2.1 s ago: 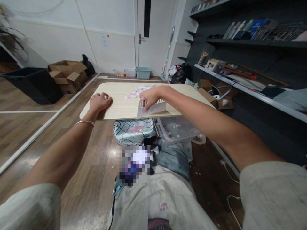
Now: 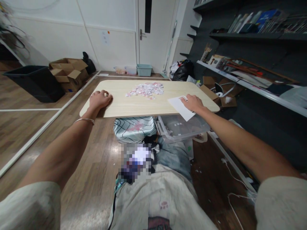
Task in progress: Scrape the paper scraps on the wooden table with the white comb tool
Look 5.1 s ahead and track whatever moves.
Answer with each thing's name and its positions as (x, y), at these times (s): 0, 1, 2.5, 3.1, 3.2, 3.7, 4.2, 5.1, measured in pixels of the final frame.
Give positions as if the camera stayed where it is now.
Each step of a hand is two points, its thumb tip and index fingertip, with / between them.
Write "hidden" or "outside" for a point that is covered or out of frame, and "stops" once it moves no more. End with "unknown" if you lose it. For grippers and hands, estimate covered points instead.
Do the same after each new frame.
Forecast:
white plastic comb tool: (184, 107) (186, 106) (189, 104) (189, 103) (189, 103) (188, 103) (188, 105) (179, 94)
right hand: (181, 98)/(186, 100) (186, 94)/(190, 101) (192, 92)/(190, 98) (193, 89)/(191, 97) (192, 89)/(191, 97) (192, 89)/(192, 98) (188, 93)/(189, 99) (169, 94)/(175, 90)

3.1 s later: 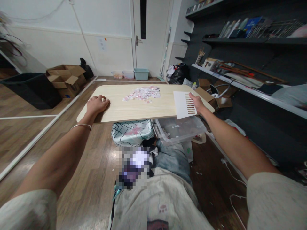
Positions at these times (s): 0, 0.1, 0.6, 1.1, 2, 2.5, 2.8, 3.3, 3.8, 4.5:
white plastic comb tool: (185, 105) (185, 105) (185, 105) (184, 107) (175, 97) (186, 94) (186, 96) (175, 97) (174, 105) (159, 112)
right hand: (188, 92)/(187, 99) (188, 91)/(187, 100) (188, 91)/(188, 100) (184, 95)/(185, 101) (166, 97)/(171, 92) (180, 98)/(181, 94) (180, 99)/(180, 94) (170, 101)/(168, 94) (169, 102)/(171, 104) (154, 110)/(155, 111)

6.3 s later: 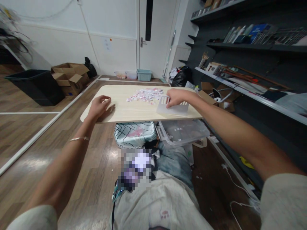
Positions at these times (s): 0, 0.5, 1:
white plastic comb tool: (173, 106) (188, 103) (188, 103)
left hand: (109, 98)/(110, 99) (113, 181)/(116, 178) (122, 178)/(122, 182)
right hand: (167, 108)/(167, 101) (184, 104)/(184, 101) (180, 105)/(183, 100)

